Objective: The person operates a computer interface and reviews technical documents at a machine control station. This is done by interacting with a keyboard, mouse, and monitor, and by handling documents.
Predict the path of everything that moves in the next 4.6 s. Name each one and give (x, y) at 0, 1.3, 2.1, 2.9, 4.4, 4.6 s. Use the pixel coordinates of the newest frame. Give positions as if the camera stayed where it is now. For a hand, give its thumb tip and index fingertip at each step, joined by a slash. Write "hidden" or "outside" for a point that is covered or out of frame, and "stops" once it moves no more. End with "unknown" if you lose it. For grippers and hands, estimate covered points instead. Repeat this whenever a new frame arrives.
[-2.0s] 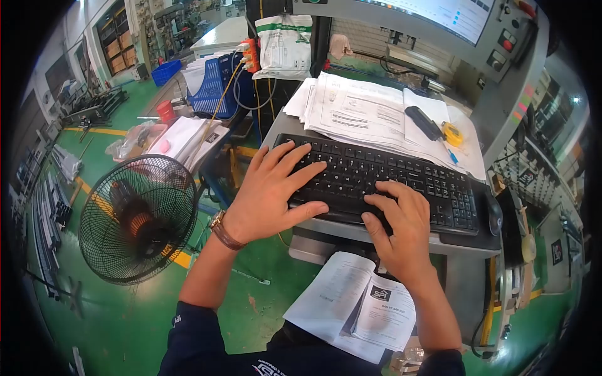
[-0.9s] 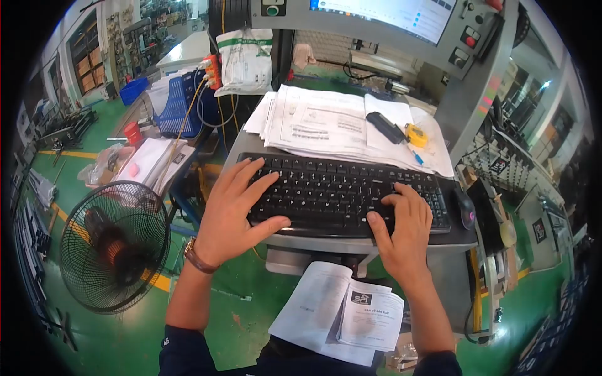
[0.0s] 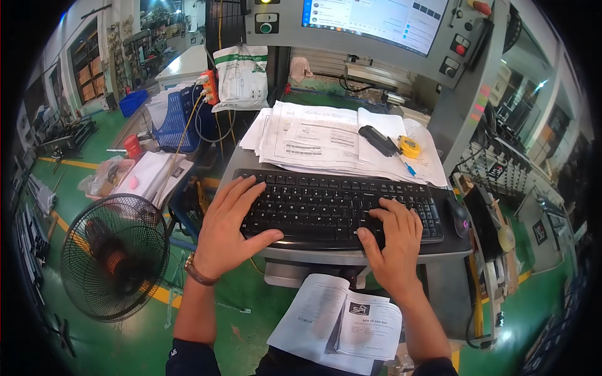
left hand: (277, 237)/(260, 185) (274, 236)/(246, 204) (276, 235)/(252, 198) (274, 236)/(256, 196) (293, 245)/(286, 198) (288, 244)/(276, 195)
right hand: (359, 231)/(374, 214) (327, 231)/(343, 199) (330, 230)/(347, 203) (344, 222)/(359, 194) (323, 218)/(325, 202) (321, 218)/(323, 202)

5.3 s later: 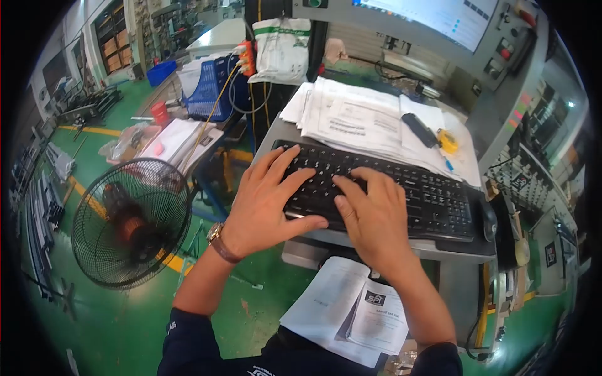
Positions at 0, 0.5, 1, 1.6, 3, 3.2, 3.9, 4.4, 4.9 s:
left hand: (318, 224)/(309, 170) (320, 224)/(308, 172) (320, 224)/(308, 172) (315, 225)/(298, 180) (312, 226)/(301, 187) (308, 230)/(301, 191) (312, 219)/(290, 173) (313, 219)/(286, 176) (312, 219)/(296, 175)
right hand: (339, 201)/(340, 180) (335, 203)/(339, 180) (333, 204)/(339, 179) (337, 215)/(341, 191) (345, 203)/(346, 193) (346, 220)/(346, 207) (365, 218)/(365, 209) (352, 198)/(353, 189) (348, 216)/(347, 205)

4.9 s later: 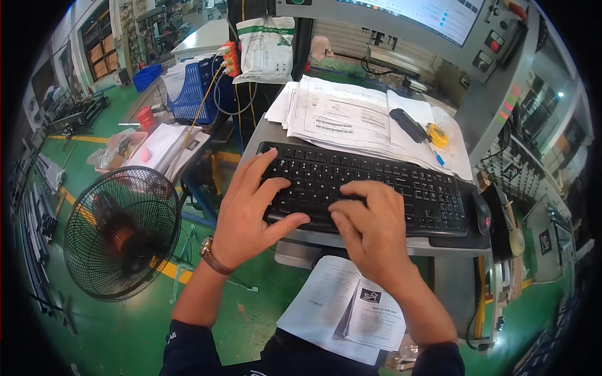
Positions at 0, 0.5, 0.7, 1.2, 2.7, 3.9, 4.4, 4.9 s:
left hand: (302, 221)/(283, 177) (297, 227)/(297, 187) (298, 223)/(284, 180) (303, 218)/(280, 182) (304, 218)/(283, 174) (302, 218)/(282, 173) (298, 213)/(281, 172) (279, 257)/(253, 235)
right hand: (338, 217)/(336, 206) (369, 219)/(369, 203) (374, 214)/(376, 197) (375, 207)/(378, 192) (353, 221)/(352, 207) (338, 219)/(350, 191) (409, 220)/(422, 206) (438, 303)/(448, 295)

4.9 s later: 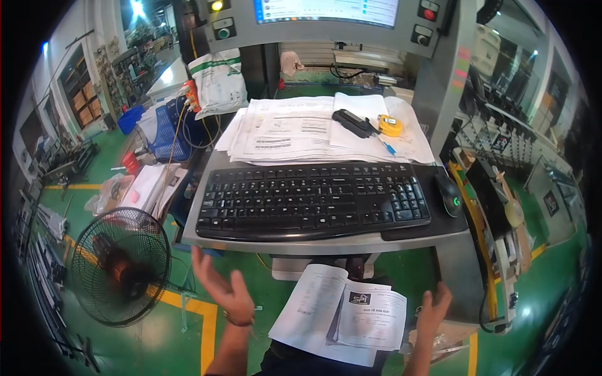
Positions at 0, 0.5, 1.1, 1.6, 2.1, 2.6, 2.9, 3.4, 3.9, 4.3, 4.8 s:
stapled white sheets with window diagram: (317, 310) (327, 316) (328, 315) (352, 318) (361, 322) (360, 325) (351, 317) (357, 312) (370, 317) (417, 308) (295, 116)
drawing booklet with SPI logo cover: (372, 317) (372, 317) (375, 316) (399, 315) (428, 313) (428, 313) (411, 316) (411, 322) (440, 322) (467, 321) (472, 300)
left hand: (239, 270)/(212, 252) (320, 305)/(303, 287) (315, 295)/(305, 283) (340, 299)/(346, 309) (355, 335)/(349, 299) (358, 338)/(342, 304) (354, 331)/(333, 299) (356, 321)/(335, 302) (351, 326)/(352, 319) (362, 320)/(367, 302) (264, 112)/(263, 109)
right hand: (428, 296)/(439, 285) (396, 317)/(396, 315) (402, 322)/(400, 321) (420, 327)/(420, 323) (446, 332)/(447, 327) (446, 333)/(448, 329) (435, 329)/(437, 322) (432, 334)/(434, 324) (451, 340)/(452, 331) (459, 339)/(453, 330) (471, 322)/(470, 310)

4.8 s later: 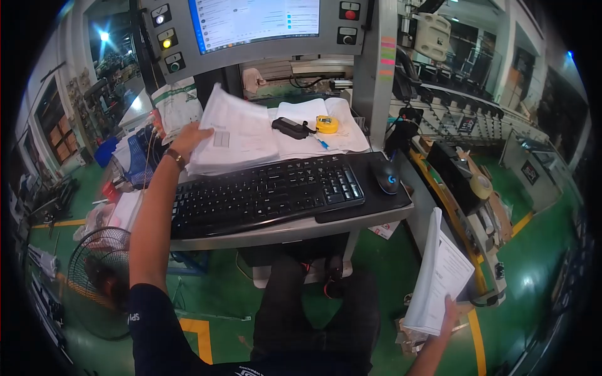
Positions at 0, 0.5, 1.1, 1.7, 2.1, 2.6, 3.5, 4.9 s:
stapled white sheets with window diagram: (235, 130) (208, 136) stops
drawing booklet with SPI logo cover: (440, 274) (382, 206) (276, 198) (281, 196) (268, 184) (267, 187) (273, 185) (266, 139)
left hand: (213, 131)/(214, 128) (229, 132)/(228, 115) (336, 213)/(319, 201) (298, 168)/(307, 176) (183, 135)/(200, 132) (177, 141)/(191, 137) (168, 117)/(186, 112) (203, 135)/(221, 140)
right hand: (448, 297)/(445, 286) (433, 227)/(430, 213) (315, 238)/(334, 188) (335, 219)/(348, 177) (366, 214)/(371, 192) (358, 224)/(371, 199) (346, 232)/(370, 184) (323, 142)/(322, 139)

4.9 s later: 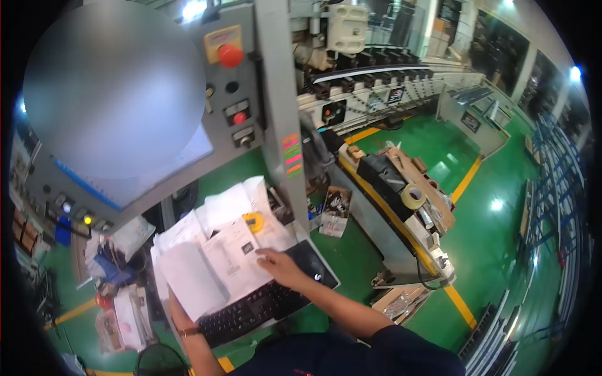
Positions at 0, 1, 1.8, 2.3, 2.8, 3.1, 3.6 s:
drawing booklet with SPI logo cover: (214, 270) (196, 281) (217, 271) (230, 268) (212, 274) (209, 272) (203, 275)
left hand: (169, 283)/(180, 274) (190, 280)/(193, 278) (174, 282)/(185, 276) (196, 276)/(204, 277) (155, 283)/(165, 276) (153, 278)/(164, 268) (141, 286)/(150, 276)
right hand: (257, 261)/(255, 252) (215, 285)/(223, 285) (260, 257)/(257, 255) (258, 250)/(255, 256) (262, 246)/(258, 256) (264, 244)/(257, 256) (267, 242)/(264, 249)

